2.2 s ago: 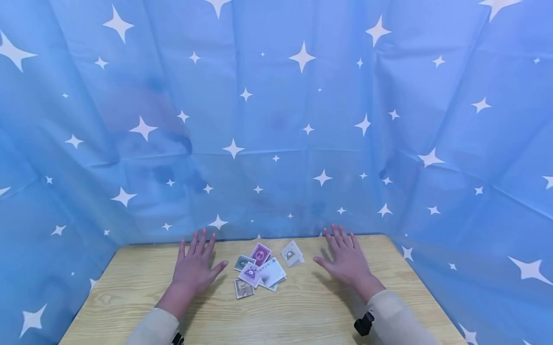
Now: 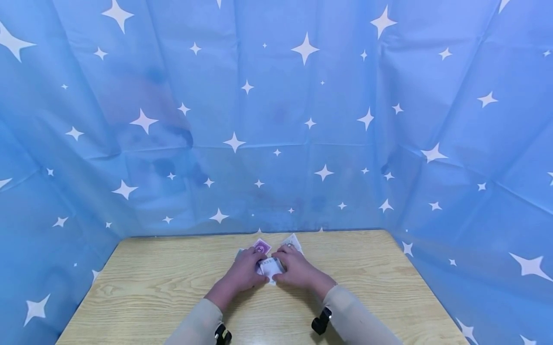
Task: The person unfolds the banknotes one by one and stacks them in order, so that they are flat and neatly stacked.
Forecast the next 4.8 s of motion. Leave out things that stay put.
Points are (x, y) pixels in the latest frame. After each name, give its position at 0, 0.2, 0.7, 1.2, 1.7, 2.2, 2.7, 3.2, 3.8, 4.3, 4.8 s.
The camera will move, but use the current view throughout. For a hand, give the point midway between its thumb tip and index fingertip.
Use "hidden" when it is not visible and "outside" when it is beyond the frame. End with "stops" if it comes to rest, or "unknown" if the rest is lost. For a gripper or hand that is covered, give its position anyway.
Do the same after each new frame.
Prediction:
pale blue 10 banknote: (270, 267) (271, 267) (271, 266) (273, 271) (275, 271) (275, 276) (273, 279) (274, 280) (277, 281) stops
right hand: (279, 267) (280, 267) (280, 265) (282, 262) (284, 259) (289, 267) (287, 267) (288, 269) (291, 269) (294, 271) (293, 273)

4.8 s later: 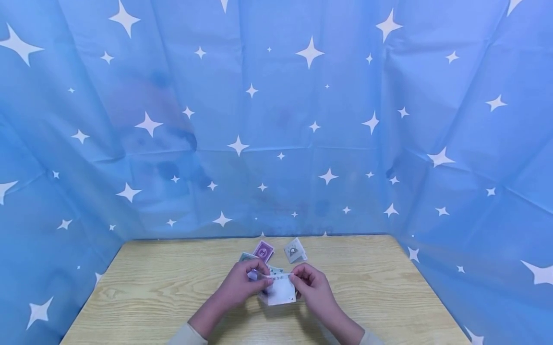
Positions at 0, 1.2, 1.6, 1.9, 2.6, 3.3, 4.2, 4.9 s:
pale blue 10 banknote: (280, 289) (276, 301) (276, 311) stops
left hand: (277, 280) (272, 289) (270, 299) (269, 302) (268, 305) (265, 307) (264, 304) (262, 291)
right hand: (296, 278) (303, 288) (303, 297) (302, 301) (301, 306) (300, 305) (299, 304) (294, 287)

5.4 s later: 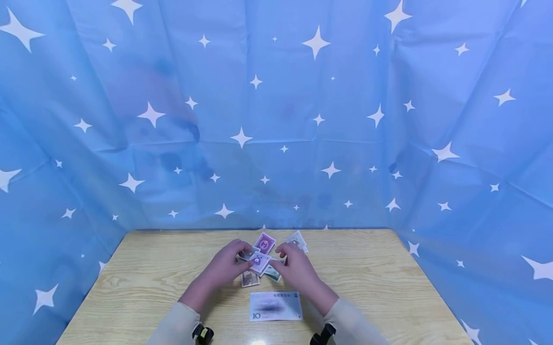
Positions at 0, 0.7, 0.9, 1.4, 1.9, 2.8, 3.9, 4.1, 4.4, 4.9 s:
light purple 5 banknote: (259, 262) (258, 260) (257, 261) (257, 261) (258, 263) (263, 259) (274, 275) stops
left hand: (259, 259) (264, 260) (264, 261) (263, 259) (263, 257) (264, 253) (277, 269) stops
right hand: (279, 259) (266, 262) (266, 262) (267, 262) (267, 263) (273, 253) (282, 266) (285, 267) (287, 267) (290, 267)

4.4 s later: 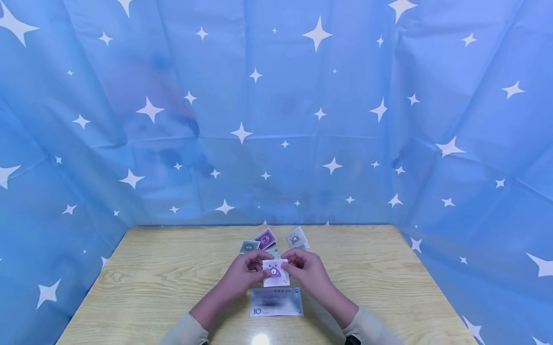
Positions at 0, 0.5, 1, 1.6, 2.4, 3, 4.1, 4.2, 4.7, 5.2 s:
light purple 5 banknote: (276, 272) (277, 272) (279, 272) (279, 274) (274, 279) (277, 289) (277, 301) stops
left hand: (279, 267) (281, 267) (281, 269) (279, 267) (274, 269) (270, 280) (269, 291) stops
right hand: (288, 263) (290, 264) (295, 263) (296, 263) (301, 269) (302, 278) (299, 292) stops

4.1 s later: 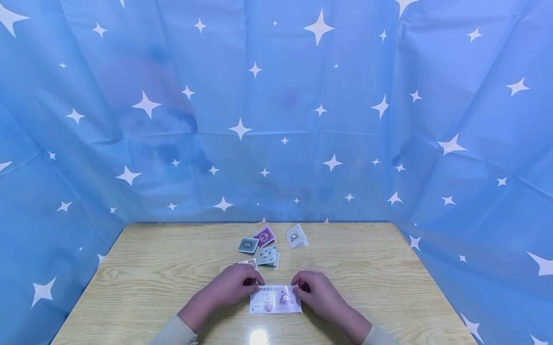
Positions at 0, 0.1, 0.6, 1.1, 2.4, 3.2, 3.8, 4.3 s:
left hand: (268, 289) (268, 289) (267, 291) (266, 292) (263, 277) (263, 254) (271, 251) (274, 254)
right hand: (298, 290) (298, 290) (298, 292) (298, 292) (296, 280) (286, 250) (277, 248) (277, 255)

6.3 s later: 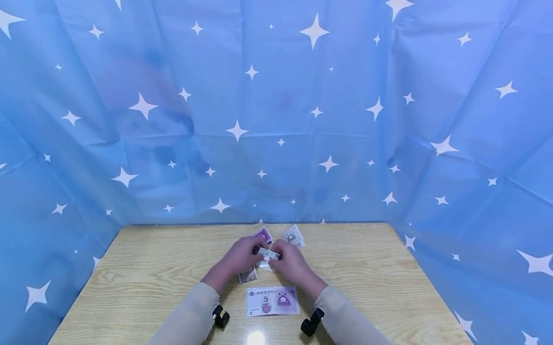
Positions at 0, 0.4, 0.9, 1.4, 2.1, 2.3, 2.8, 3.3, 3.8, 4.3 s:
pale green banknote: (269, 255) (268, 253) (269, 259) (272, 271) (273, 282) (274, 282) (277, 280) (277, 281) (270, 282) (269, 281)
left hand: (272, 254) (273, 248) (272, 255) (274, 267) (276, 278) (276, 278) (274, 278) (274, 277) (274, 277) (273, 273)
right hand: (277, 259) (278, 250) (280, 253) (284, 263) (284, 273) (285, 272) (290, 271) stops

